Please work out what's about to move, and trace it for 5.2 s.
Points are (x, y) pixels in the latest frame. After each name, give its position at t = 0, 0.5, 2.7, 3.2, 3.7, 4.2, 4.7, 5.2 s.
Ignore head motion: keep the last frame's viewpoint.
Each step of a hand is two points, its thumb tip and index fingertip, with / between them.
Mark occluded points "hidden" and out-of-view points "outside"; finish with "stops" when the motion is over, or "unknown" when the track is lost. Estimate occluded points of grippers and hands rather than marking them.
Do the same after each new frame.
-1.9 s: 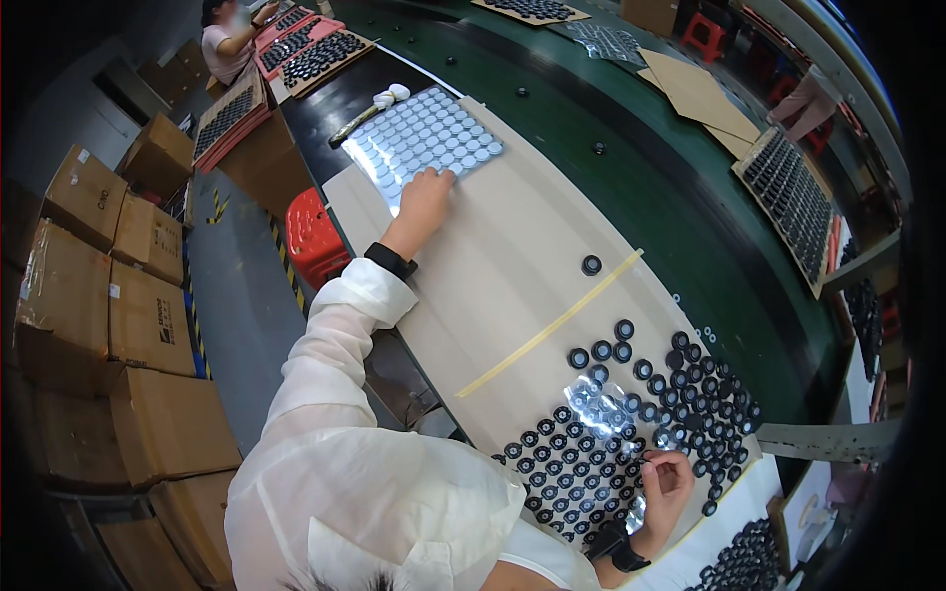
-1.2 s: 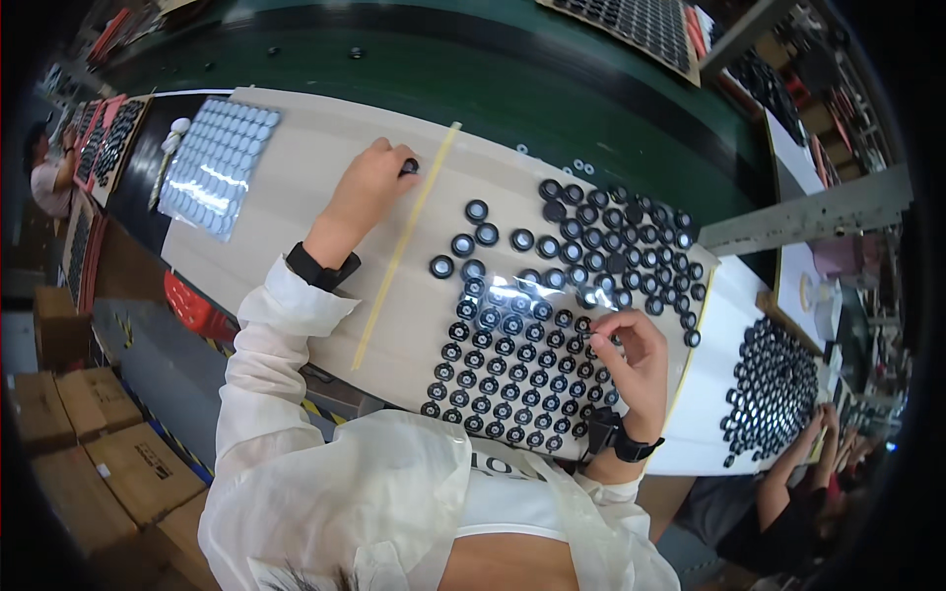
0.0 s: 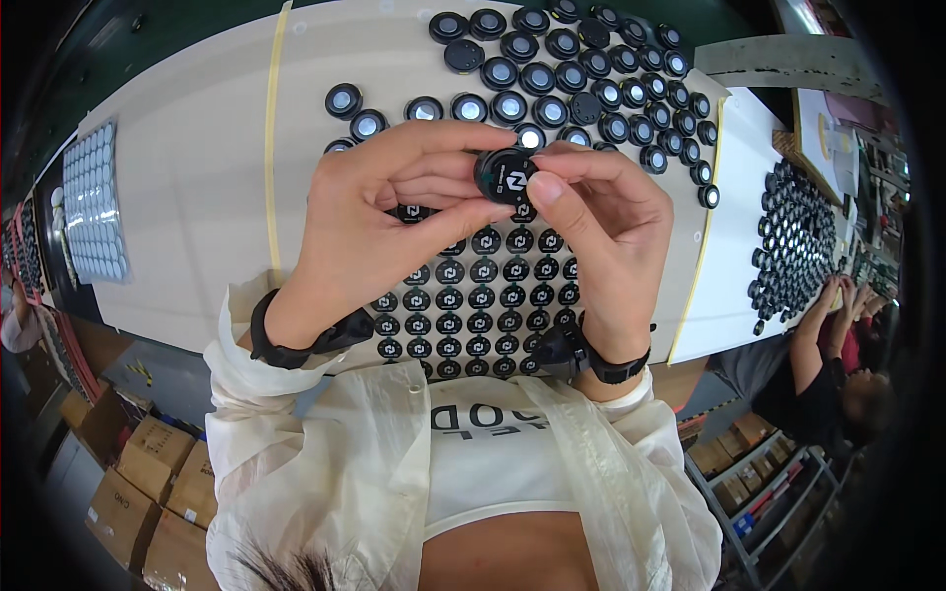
round black cap: (503, 174) (501, 175) (214, 83) stops
round black cap: (343, 100) (343, 100) (343, 100) (363, 98) (516, 164) (546, 181) (543, 182) (533, 180)
clear sheet of round black stickers: (470, 293) (470, 293) (503, 278) (484, 280) stops
round black logo sticker: hidden hidden (613, 231) (604, 232) (565, 187) (564, 191) (548, 183) (537, 181)
left hand: (490, 210)/(498, 130) (485, 210)/(498, 135) (549, 233)/(595, 192) (360, 87)/(339, 68) (490, 196)/(501, 116) (519, 208)/(534, 144) (517, 206)/(531, 146) (514, 205)/(526, 146)
right hand: (529, 190)/(537, 156) (525, 183)/(531, 156) (629, 229)/(635, 215) (617, 240)/(628, 228) (577, 197)/(581, 174) (584, 194)/(582, 184) (567, 185)/(565, 171) (551, 181)/(557, 170)

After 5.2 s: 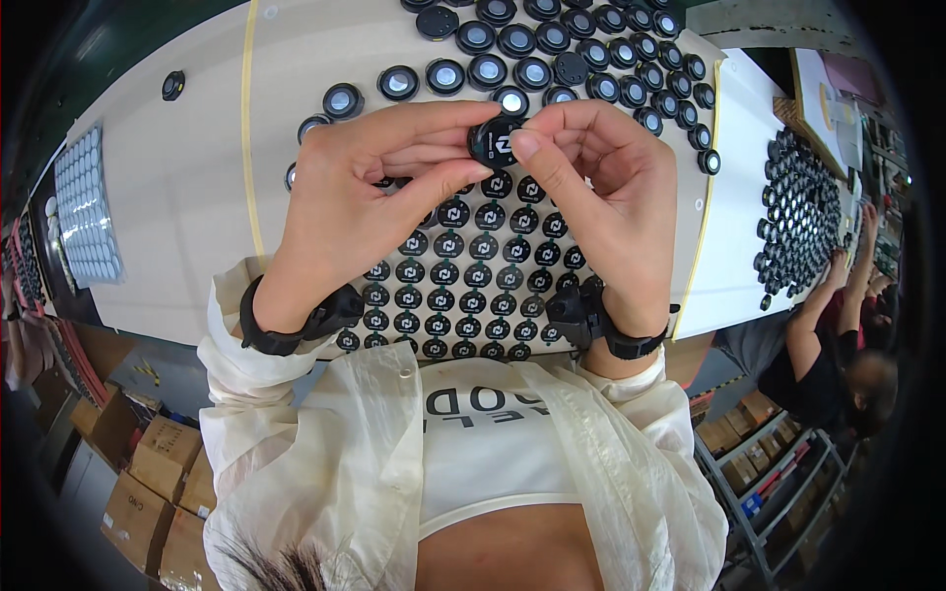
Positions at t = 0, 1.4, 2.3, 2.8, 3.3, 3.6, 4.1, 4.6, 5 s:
round black cap: (173, 84) (173, 84) (173, 84) (173, 84) (135, 83) (135, 153) (183, 125) (167, 134) (169, 131)
round black cap: (495, 142) (167, 163) stops
round black cap: (313, 129) (313, 129) (313, 129) (313, 129) (313, 129) (313, 129) (313, 129) (313, 129) (338, 119)
clear sheet of round black stickers: (464, 260) (464, 260) (464, 260) (464, 260) (464, 260) (464, 260) (470, 228) (528, 232) (505, 222)
brown cardboard sheet: hidden hidden hidden (381, 21) (378, 121) (195, 197) (221, 176) (215, 176) (214, 156)
left hand: (477, 172)/(486, 106) (165, 67)/(162, 44) unknown
right hand: (516, 142)/(524, 130) (540, 184)/(534, 154) (619, 274)/(586, 125) (532, 112)/(518, 67) (592, 158)/(575, 64) (268, 180)/(281, 119) (317, 274)/(323, 163) (516, 323)/(453, 241) (495, 313)/(434, 232)

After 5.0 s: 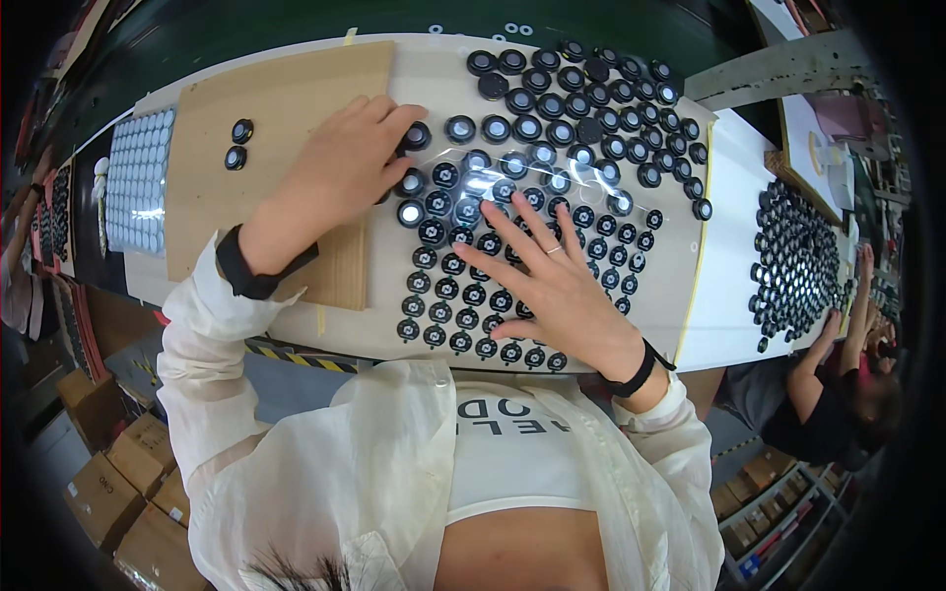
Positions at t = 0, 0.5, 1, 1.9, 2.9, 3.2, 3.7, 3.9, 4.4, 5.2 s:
round black cap: (396, 149) (460, 134) (488, 139) (550, 154) (517, 174) (522, 174) (523, 177) (522, 178) (522, 174) (280, 120)
round black logo sticker: hidden (632, 217) (633, 195) (607, 189) (533, 175) (532, 174) (531, 176) (529, 176) (526, 172) hidden
left hand: (394, 153)/(414, 117) (448, 151)/(452, 108) (578, 225)/(605, 191) (529, 132)/(560, 134) (502, 204)/(526, 148) (507, 205)/(521, 147) (501, 203)/(520, 150) (500, 202)/(519, 149) (498, 194)/(519, 146) (307, 122)/(314, 85)
right hand: (505, 334)/(463, 251) (476, 309)/(443, 231) (641, 197)/(640, 177) (613, 203)/(626, 169) (548, 183)/(547, 158) (547, 178)/(545, 158) (548, 180)/(543, 159) (545, 180)/(542, 160) (537, 175)/(540, 157) (583, 214)/(586, 174)

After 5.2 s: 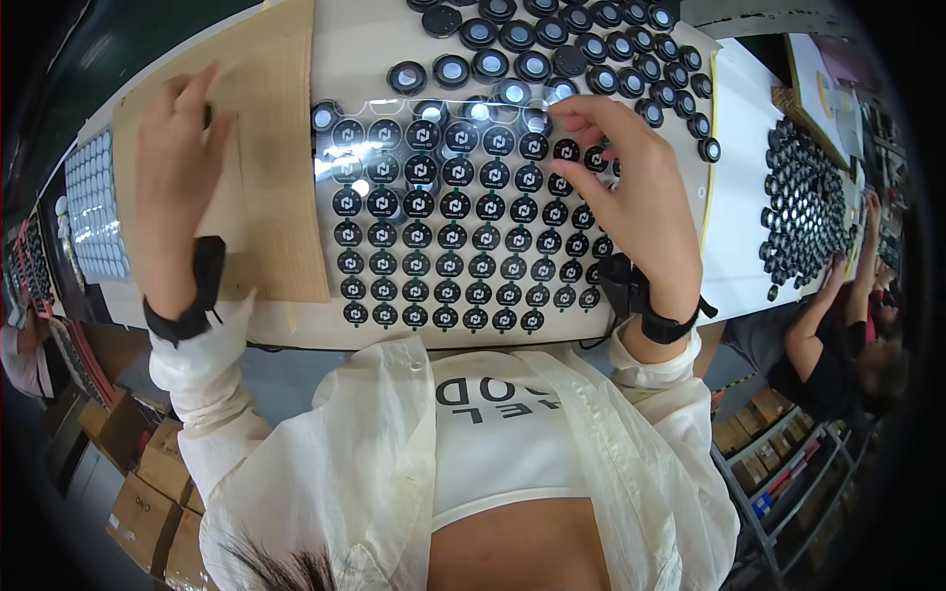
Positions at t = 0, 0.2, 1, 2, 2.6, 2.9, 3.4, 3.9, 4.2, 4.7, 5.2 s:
clear sheet of round black stickers: (466, 222) (466, 222) (479, 246) outside (497, 90) (498, 95) (494, 89) (487, 81) (494, 71) hidden (536, 285)
left hand: (229, 109)/(229, 67) (457, 184)/(495, 115) (505, 214)/(530, 132) (640, 92)/(662, 25) (445, 176)/(458, 164) (456, 175)/(407, 152) (460, 153)/(496, 81) (446, 170)/(514, 178) (448, 160)/(520, 173) outside (514, 90)/(505, 92)
right hand: (566, 163)/(565, 114) (547, 152)/(549, 117) (562, 180)/(558, 149) (816, 188)/(808, 117) (567, 191)/(556, 172) (558, 172)/(571, 162) (559, 167)/(582, 83) (554, 188)/(508, 159) (551, 181)/(504, 151) (820, 61)/(791, 7) (661, 124)/(632, 99)

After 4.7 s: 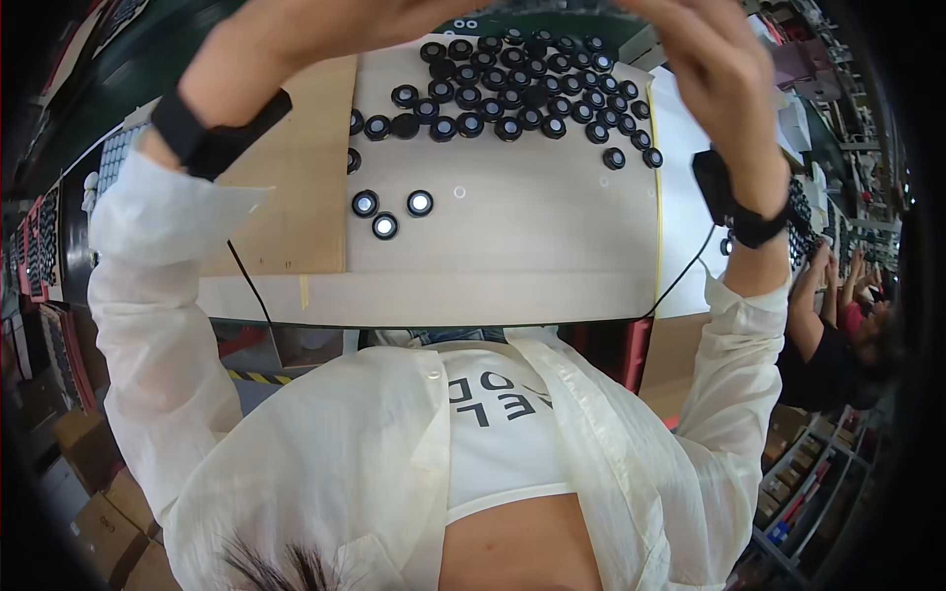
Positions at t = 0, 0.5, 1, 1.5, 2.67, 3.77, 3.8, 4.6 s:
clear sheet of round black stickers: (510, 6) (516, 203) (497, 202) (484, 187) stops
round black logo sticker: hidden hidden (497, 150) hidden (496, 127) (483, 135) (484, 135) (476, 136)
left hand: outside (498, 96)/(493, 107) (487, 200)/(496, 124) (450, 140)/(462, 84) (458, 152)/(466, 100) (448, 156)/(461, 110) (451, 154)/(462, 108) (460, 164)/(468, 111)
right hand: (668, 32)/(620, 5) (599, 122)/(576, 106) (510, 154)/(501, 119) (543, 174)/(538, 162) (508, 134)/(513, 116) (492, 141)/(494, 125) stops

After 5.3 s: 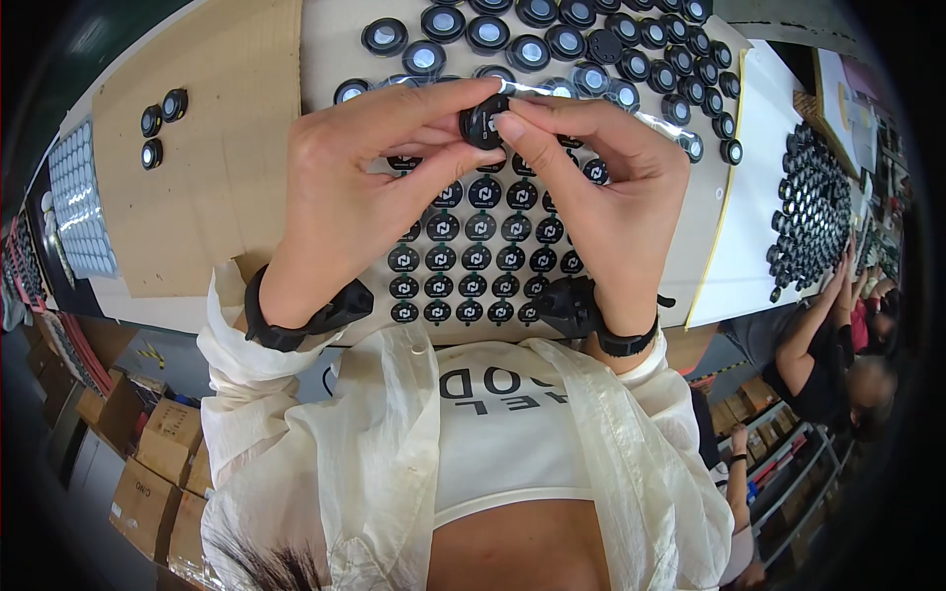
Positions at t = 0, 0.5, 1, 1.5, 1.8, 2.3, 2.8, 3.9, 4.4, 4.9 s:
round black cap: (483, 123) (172, 113) (189, 134) stops
round black cap: (370, 242) (370, 242) (370, 242) (370, 242) (368, 237) (390, 130) (479, 132) (476, 131) (231, 131) (229, 132)
round black logo sticker: hidden (490, 119) (499, 122) (566, 139) (515, 166) (488, 204) (495, 138) (479, 131) hidden hidden
left hand: (480, 152)/(493, 81) (189, 124)/(175, 87) (441, 186)/(484, 101) (329, 188)/(354, 107) (353, 268)/(361, 219) (362, 158)/(386, 75) (460, 178)/(479, 82) (462, 166)/(481, 85) (237, 143)/(234, 88) (426, 175)/(458, 88)
right hand: (512, 132)/(520, 111) (528, 134)/(527, 87) (513, 128)/(522, 111) (578, 145)/(593, 130) (541, 166)/(553, 152) (510, 215)/(524, 188) (524, 149)/(522, 108) (502, 148)/(504, 120) (498, 151)/(495, 117) (475, 132)/(479, 110)

